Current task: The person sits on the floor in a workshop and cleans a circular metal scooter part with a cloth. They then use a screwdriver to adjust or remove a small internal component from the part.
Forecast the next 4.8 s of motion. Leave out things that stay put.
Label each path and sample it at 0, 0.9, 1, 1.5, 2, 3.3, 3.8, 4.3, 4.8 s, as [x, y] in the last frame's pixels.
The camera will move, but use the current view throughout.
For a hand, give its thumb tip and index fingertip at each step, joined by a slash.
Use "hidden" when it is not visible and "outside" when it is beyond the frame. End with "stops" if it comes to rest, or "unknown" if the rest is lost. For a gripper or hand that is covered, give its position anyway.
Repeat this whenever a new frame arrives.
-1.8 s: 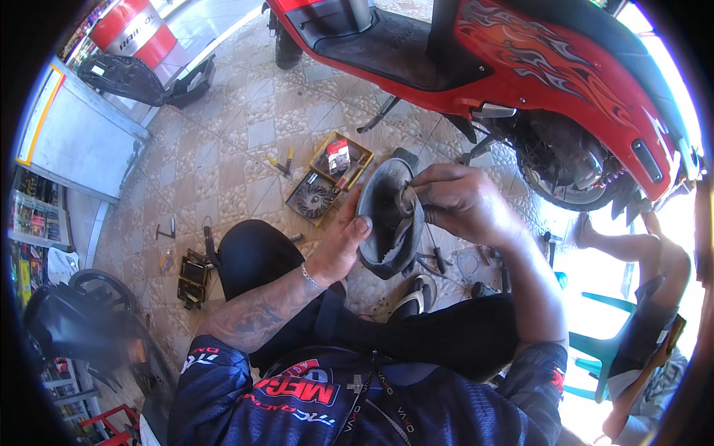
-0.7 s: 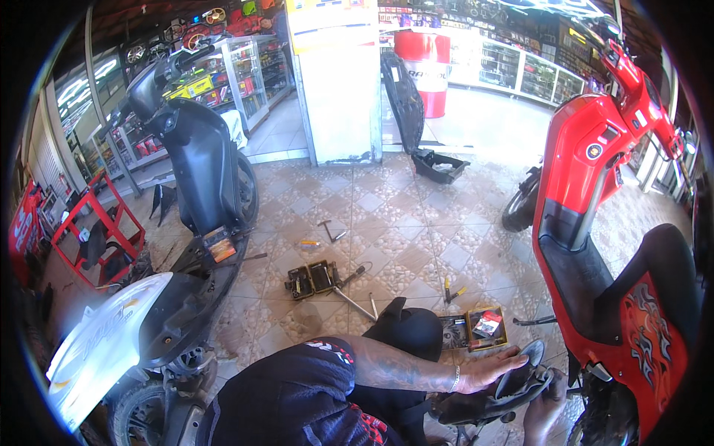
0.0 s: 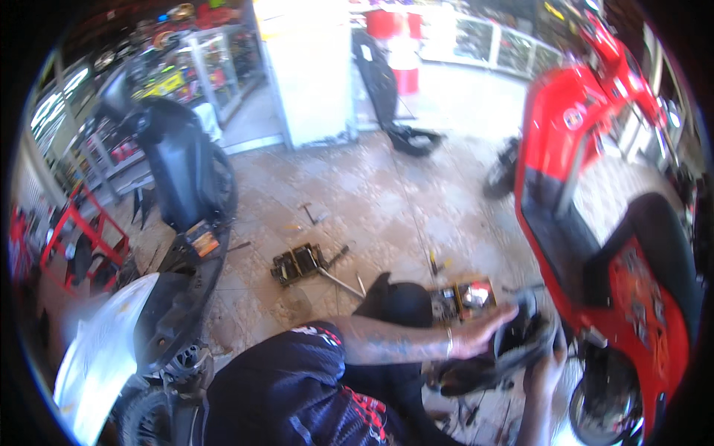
grey printed cloth rag: [508, 359] [505, 355] [508, 356] [510, 367] [511, 366] [459, 380] stops
small dark metal sleeve: hidden hidden hidden hidden hidden [526, 337] [527, 335] [529, 339] [542, 345]
left hand: [513, 306]/[525, 308] [497, 294]/[520, 306] [499, 297]/[521, 308] [513, 304]/[524, 320] [513, 304]/[523, 321] [513, 310]/[521, 327] stops
right hand: [544, 334]/[541, 318] [544, 338]/[532, 321] [542, 344]/[532, 325] [562, 340]/[544, 328] [564, 339]/[550, 330] [529, 348]/[529, 337] [527, 338]/[526, 331] [525, 339]/[527, 335] [530, 343]/[533, 341]

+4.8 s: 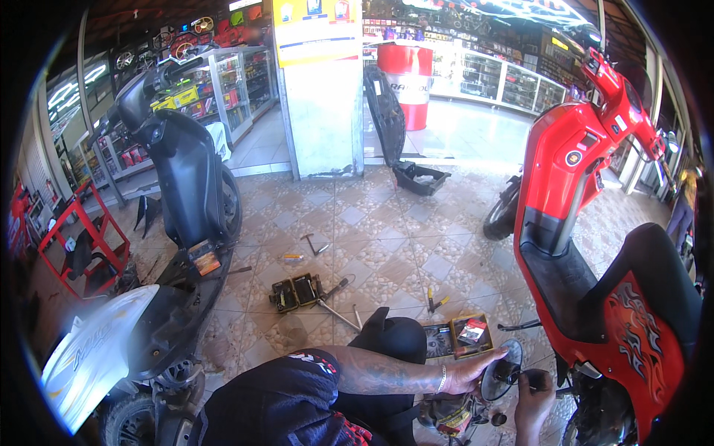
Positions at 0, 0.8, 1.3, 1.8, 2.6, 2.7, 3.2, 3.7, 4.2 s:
round metal pulley plate with hub: [502, 369] [501, 372] [501, 373] [501, 373] [499, 375] [499, 373] [500, 375] [497, 380] [488, 374]
small dark metal sleeve: [534, 380] [545, 383] [542, 384] [540, 383] [545, 382] [544, 383] [544, 384] [557, 384] [574, 433]
left hand: [504, 346]/[513, 365] [504, 353]/[511, 369] [504, 353]/[512, 368] [505, 354]/[513, 369] [503, 351]/[511, 367] [503, 351]/[510, 367] [507, 355]/[513, 370] [501, 360]/[510, 368] [489, 342]/[498, 361]
right hand: [522, 379]/[526, 377] [533, 381]/[537, 378] [529, 384]/[534, 379] [529, 384]/[534, 376] [533, 381]/[538, 376] [532, 383]/[537, 378] [532, 385]/[536, 380] [544, 386]/[548, 381] [560, 431]/[567, 429]

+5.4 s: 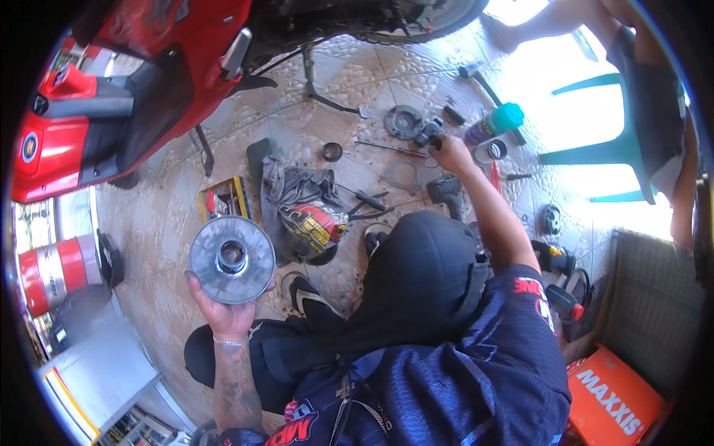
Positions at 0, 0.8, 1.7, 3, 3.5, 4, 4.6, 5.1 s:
round metal pulley plate with hub: [232, 260] [219, 281] [224, 286] [227, 265] [199, 284] [197, 299] [202, 290] [202, 297]
grey printed cloth rag: [303, 210] [303, 210] [311, 196] [249, 155] [152, 157] [189, 220] [209, 197] [225, 265]
small dark metal sleeve: [433, 139] [402, 162] [402, 162] hidden hidden hidden hidden hidden
left hand: [184, 274]/[216, 240] [177, 295]/[208, 253] [179, 299]/[218, 255] [211, 275]/[221, 235] [174, 294]/[189, 254] [163, 314]/[183, 266] [167, 305]/[187, 259] [168, 311]/[190, 259]
right hand: [428, 150]/[432, 141] [269, 201]/[280, 178] [317, 208]/[323, 203] [242, 122]/[229, 128] [141, 77]/[131, 71] [169, 183]/[152, 149] [212, 181]/[184, 153] [213, 271]/[200, 243]

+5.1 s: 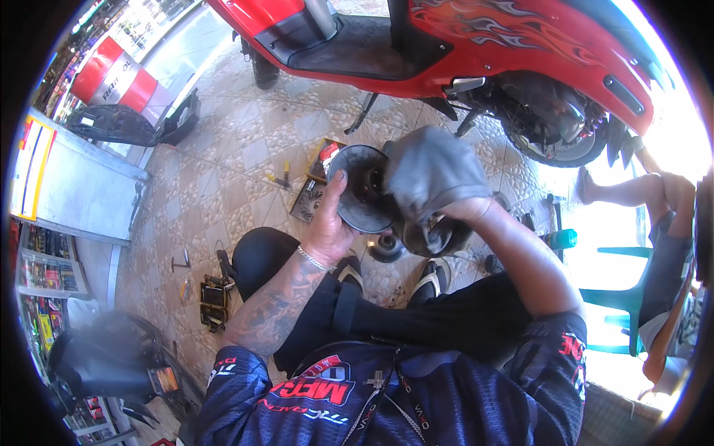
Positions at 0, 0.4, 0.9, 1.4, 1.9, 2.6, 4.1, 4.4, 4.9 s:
round metal pulley plate with hub: [365, 188] [359, 192] [357, 197] [354, 200] [357, 203] [357, 205] hidden [355, 232] [355, 233]
grey printed cloth rag: [433, 181] [402, 202] [394, 206] [391, 211] [389, 211] [397, 206] [404, 229] [402, 232] [396, 229]
left hand: [338, 170]/[371, 161] [351, 178]/[373, 164] [349, 182]/[371, 169] [348, 182]/[373, 173] stops
right hand: [404, 179]/[406, 157] [373, 214]/[366, 178] [363, 216]/[359, 180] [359, 218]/[357, 193] [357, 217]/[356, 197] [379, 220]/[367, 189] [373, 266]/[360, 223] [371, 266]/[357, 222] [357, 251]/[358, 216]

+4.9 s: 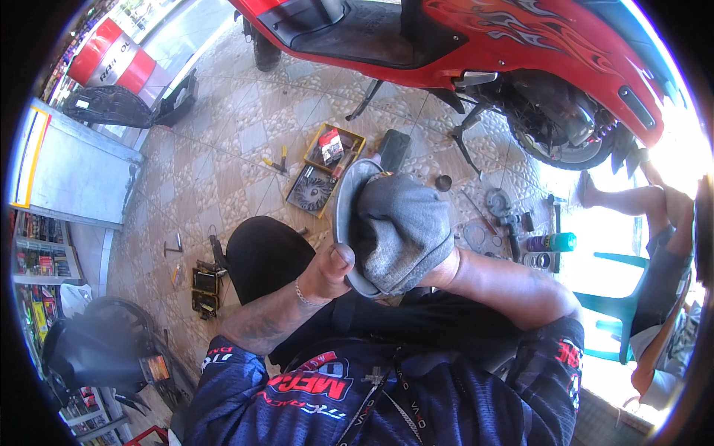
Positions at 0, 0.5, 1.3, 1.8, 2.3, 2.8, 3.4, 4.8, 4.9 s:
round metal pulley plate with hub: [355, 226] [352, 222] [364, 218] [376, 229] [374, 226] [370, 228] [372, 229] [371, 216] [371, 217]
grey printed cloth rag: [403, 229] [400, 225] [414, 222] [416, 227] [420, 224] [407, 229] [405, 230] [418, 189] [418, 189]
left hand: [375, 272]/[366, 230] [354, 246]/[366, 210] [356, 219]/[391, 199] [367, 227]/[394, 193] [361, 207]/[396, 190] [359, 202]/[395, 181] [363, 198]/[398, 188] [341, 184]/[389, 180] [340, 184]/[389, 180]
right hand: [360, 249]/[363, 213] [359, 244]/[359, 210] [366, 233]/[370, 214] [388, 258]/[372, 228] [395, 248]/[379, 223] [380, 253]/[367, 226] [379, 249]/[365, 225] [383, 239]/[371, 194] [381, 240]/[370, 198]

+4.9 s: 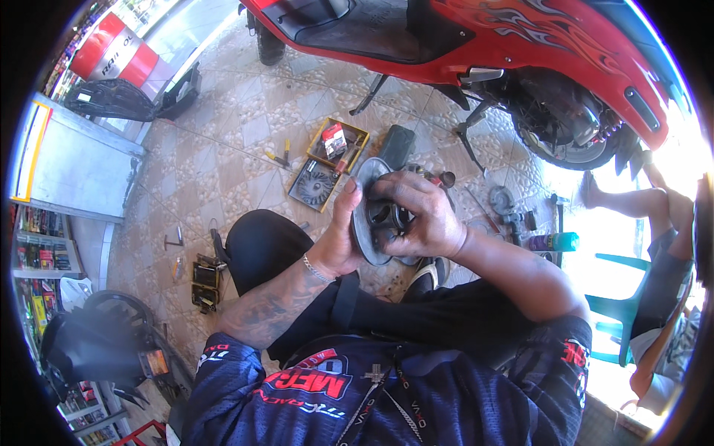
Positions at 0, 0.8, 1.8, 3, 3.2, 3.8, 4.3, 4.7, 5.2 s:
left hand: [345, 177]/[394, 174] [354, 179]/[394, 176] [349, 176]/[398, 180] [350, 178]/[405, 188] [349, 178]/[396, 182] [345, 175]/[394, 177] [343, 176]/[391, 178] [349, 177]/[396, 182] [351, 178]/[401, 187]
right hand: [385, 234]/[375, 191] [382, 239]/[374, 207] [381, 236]/[371, 214] [396, 249]/[378, 217] [389, 250]/[378, 212] [378, 236]/[373, 205] [377, 236]/[369, 210] [380, 239]/[370, 214] [383, 241]/[373, 220]

